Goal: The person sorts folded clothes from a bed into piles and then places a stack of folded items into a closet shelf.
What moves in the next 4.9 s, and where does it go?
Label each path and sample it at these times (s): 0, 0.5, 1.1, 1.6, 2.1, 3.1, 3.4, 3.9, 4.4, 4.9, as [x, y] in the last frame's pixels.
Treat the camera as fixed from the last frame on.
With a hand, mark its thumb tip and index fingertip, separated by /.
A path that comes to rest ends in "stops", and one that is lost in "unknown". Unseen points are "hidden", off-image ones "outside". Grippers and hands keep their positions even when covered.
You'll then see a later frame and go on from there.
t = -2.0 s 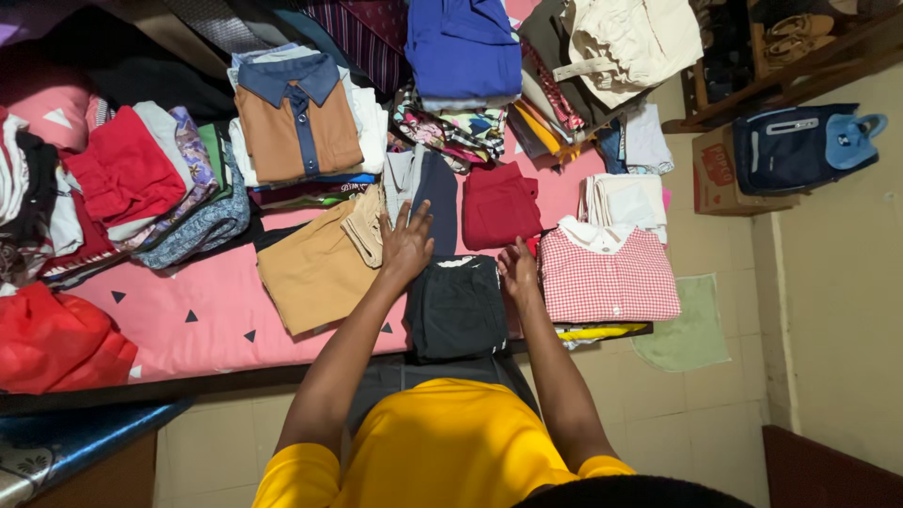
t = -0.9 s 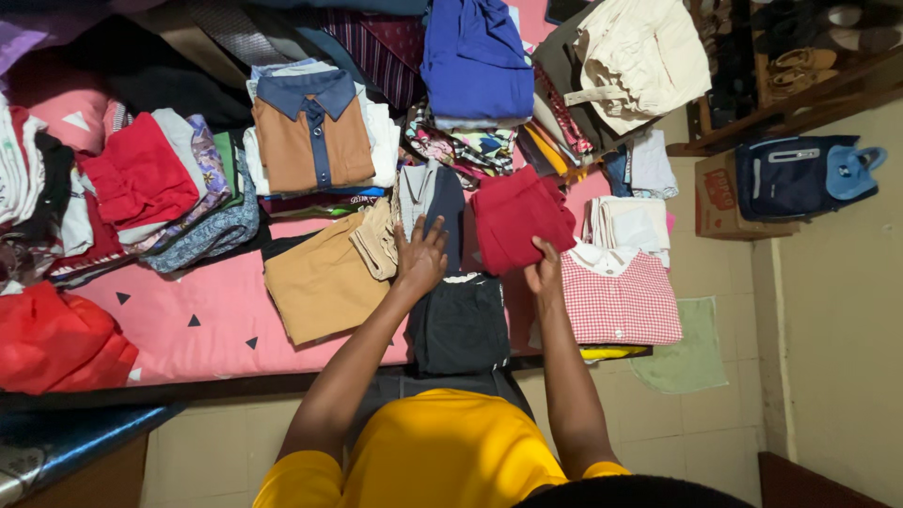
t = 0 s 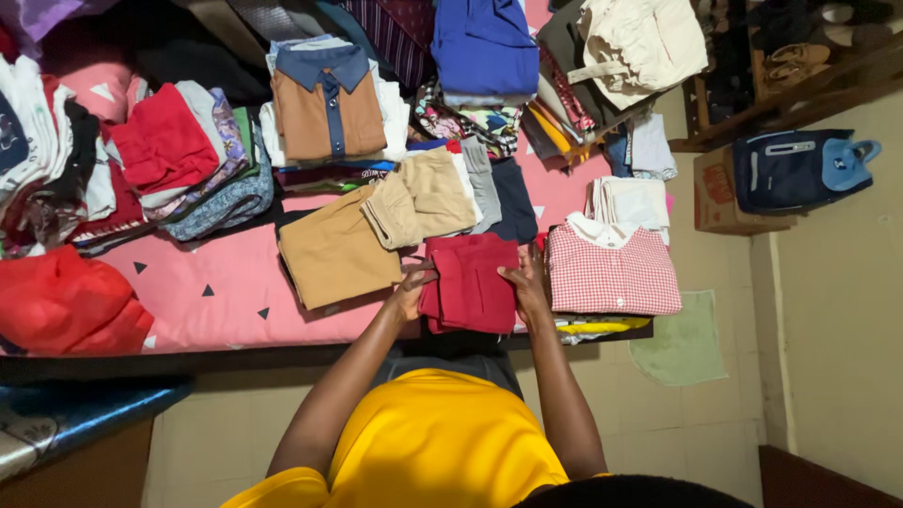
dark red folded garment: [470, 282] [465, 283] [468, 281] [495, 279] [498, 277] [469, 282] stops
left hand: [434, 261]/[445, 256] [441, 276]/[450, 268] [439, 282]/[420, 249] [467, 291]/[466, 269] [466, 316]/[474, 301] [448, 299]/[466, 263] [456, 300]/[458, 262] [439, 303]/[444, 264] [433, 283]/[425, 259] [422, 264]/[429, 266]
right hand: [499, 268]/[507, 246] [451, 330]/[464, 288] [497, 303]/[503, 281] [547, 296]/[546, 276] [545, 294]/[546, 277] [488, 310]/[494, 287] [459, 321]/[460, 293] [471, 319]/[458, 294] [464, 319]/[447, 294] [438, 325]/[444, 290]

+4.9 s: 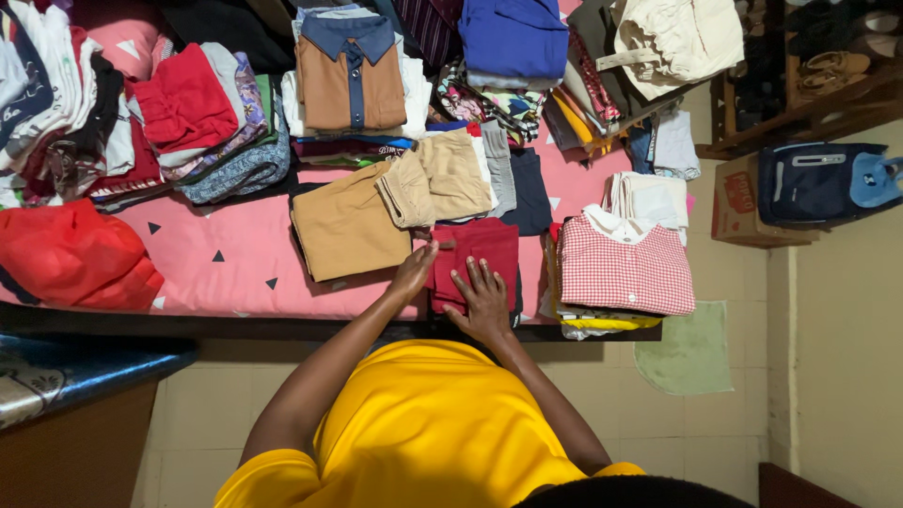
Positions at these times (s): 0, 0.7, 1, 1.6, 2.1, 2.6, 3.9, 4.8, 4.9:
dark red folded garment: [474, 264] [503, 245] [533, 243] [482, 279] [481, 282] [475, 279] [474, 279] [475, 286] [474, 286]
left hand: [434, 243]/[441, 247] [478, 235]/[480, 229] [486, 244]/[467, 207] [463, 261]/[466, 255] [456, 256]/[450, 285] [470, 259]/[442, 243] [469, 260]/[441, 241] [486, 263]/[479, 246] [484, 263]/[478, 250]
right hand: [445, 306]/[454, 272] [510, 273]/[526, 251] [560, 254]/[560, 233] [507, 265]/[510, 257] [510, 263]/[534, 249] [462, 285]/[485, 246] [473, 280]/[493, 247] [487, 262]/[492, 252] [487, 262]/[492, 252]

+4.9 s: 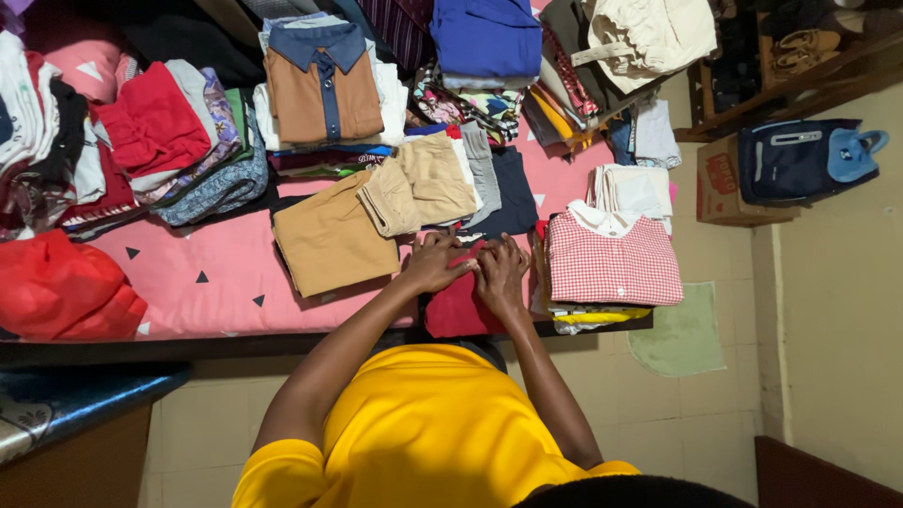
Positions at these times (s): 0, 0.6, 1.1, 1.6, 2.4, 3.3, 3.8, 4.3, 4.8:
beige folded shorts: [418, 185] [418, 185] [418, 185] [418, 185] [418, 185] [418, 185] [416, 182] [431, 178] [441, 184]
left hand: [473, 268]/[466, 254] [464, 257]/[464, 252] [460, 251]/[462, 239] [458, 253]/[459, 239] [399, 239]/[394, 229] [375, 245]/[373, 237] [370, 245]/[371, 237] [372, 244]/[369, 235] [404, 234]/[399, 221]
right hand: [476, 266]/[479, 255] [469, 255]/[470, 238] [467, 253]/[469, 235] [467, 253]/[470, 235] [524, 239]/[526, 226] [443, 227]/[447, 210] [375, 238]/[386, 188] [406, 213]/[413, 184] [469, 182]/[476, 162]

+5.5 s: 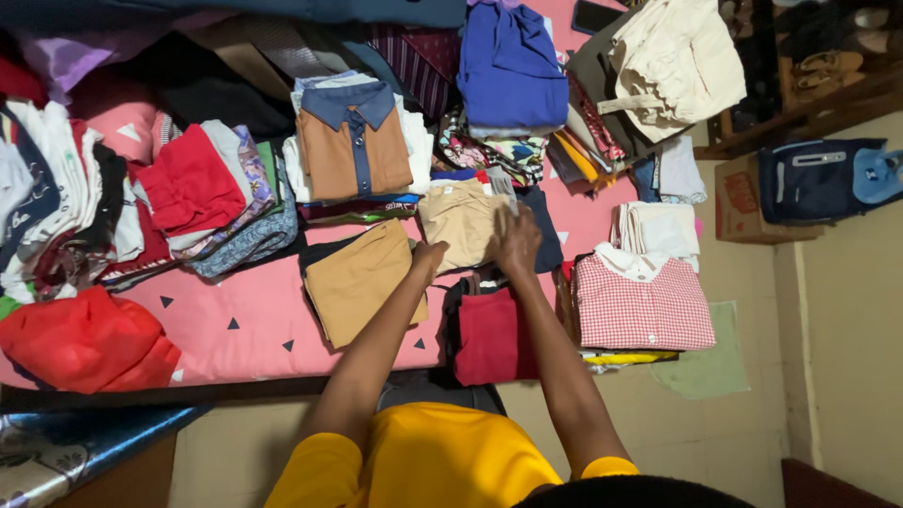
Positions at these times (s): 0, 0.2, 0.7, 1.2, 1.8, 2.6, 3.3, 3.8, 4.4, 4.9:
beige folded shorts: [463, 223] [464, 220] [469, 195] [434, 251] [369, 280] [386, 256] [395, 249] [372, 265] stops
left hand: [452, 237]/[434, 239] [451, 240]/[443, 241] [464, 218]/[457, 201] [404, 275]/[407, 257] [359, 306]/[347, 292] [379, 283]/[385, 280] [387, 278]/[391, 273] [365, 301]/[359, 275] [367, 300]/[355, 281] [346, 294]/[334, 272]
right hand: [493, 237]/[507, 205] [468, 265]/[471, 223] [500, 229]/[497, 200] [458, 245]/[458, 218] [387, 263]/[387, 246] [421, 259]/[423, 235] [439, 263]/[470, 230] [391, 317]/[380, 278] [404, 288]/[380, 271] [382, 323]/[367, 299]

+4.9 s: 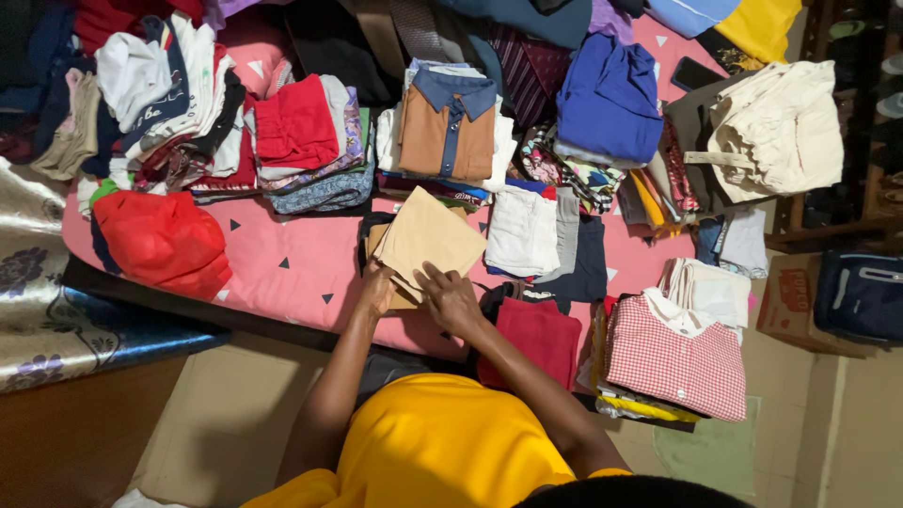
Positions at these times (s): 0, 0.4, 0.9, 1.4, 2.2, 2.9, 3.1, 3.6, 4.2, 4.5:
beige folded shorts: [429, 244] [427, 243] [416, 256] [419, 257] [419, 261] [420, 260] [421, 260] [418, 261] [384, 270] [385, 273]
white folded garment: [523, 233] [523, 233] [523, 233] [520, 227] [522, 225] [525, 221] [533, 227] [498, 237] [399, 275] [410, 276]
left hand: [395, 265]/[390, 242] [403, 265]/[396, 232] [386, 256]/[384, 220] [387, 255]/[381, 224] [399, 270]/[385, 245] [398, 267]/[395, 251] stops
right hand: [425, 298]/[418, 272] [412, 305]/[409, 273] [424, 271]/[434, 239] [497, 230]/[499, 213] [492, 234]/[499, 229] [531, 225]/[536, 220] [541, 231]/[543, 214] [526, 243]/[515, 221] [451, 270]/[438, 252] [462, 256]/[456, 252]

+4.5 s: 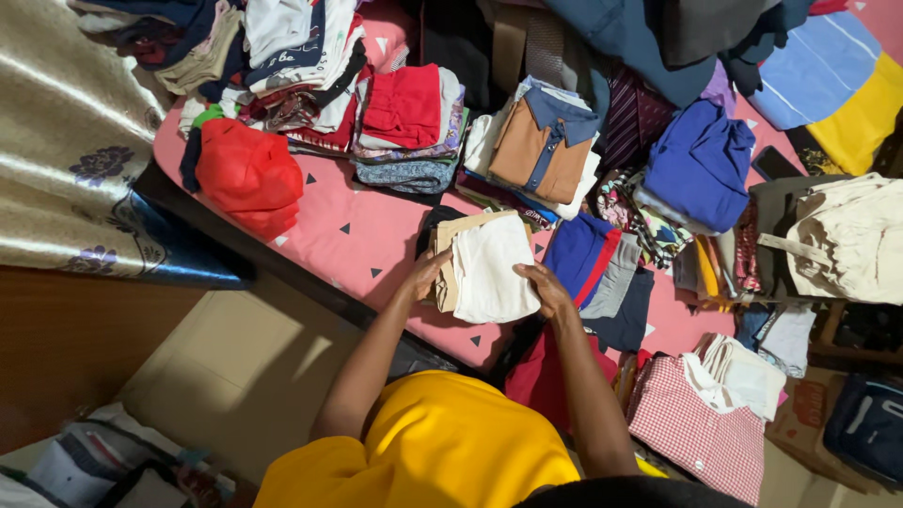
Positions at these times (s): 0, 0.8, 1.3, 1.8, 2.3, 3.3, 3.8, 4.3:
white folded garment: [492, 268] [482, 267] [473, 263] stops
right hand: [519, 268]/[513, 263] [498, 264]/[492, 249] [496, 259]/[493, 249] [506, 254]/[507, 243] [457, 270]/[457, 245] [431, 301]/[446, 262] [453, 295]/[450, 272] [503, 250]/[521, 235]

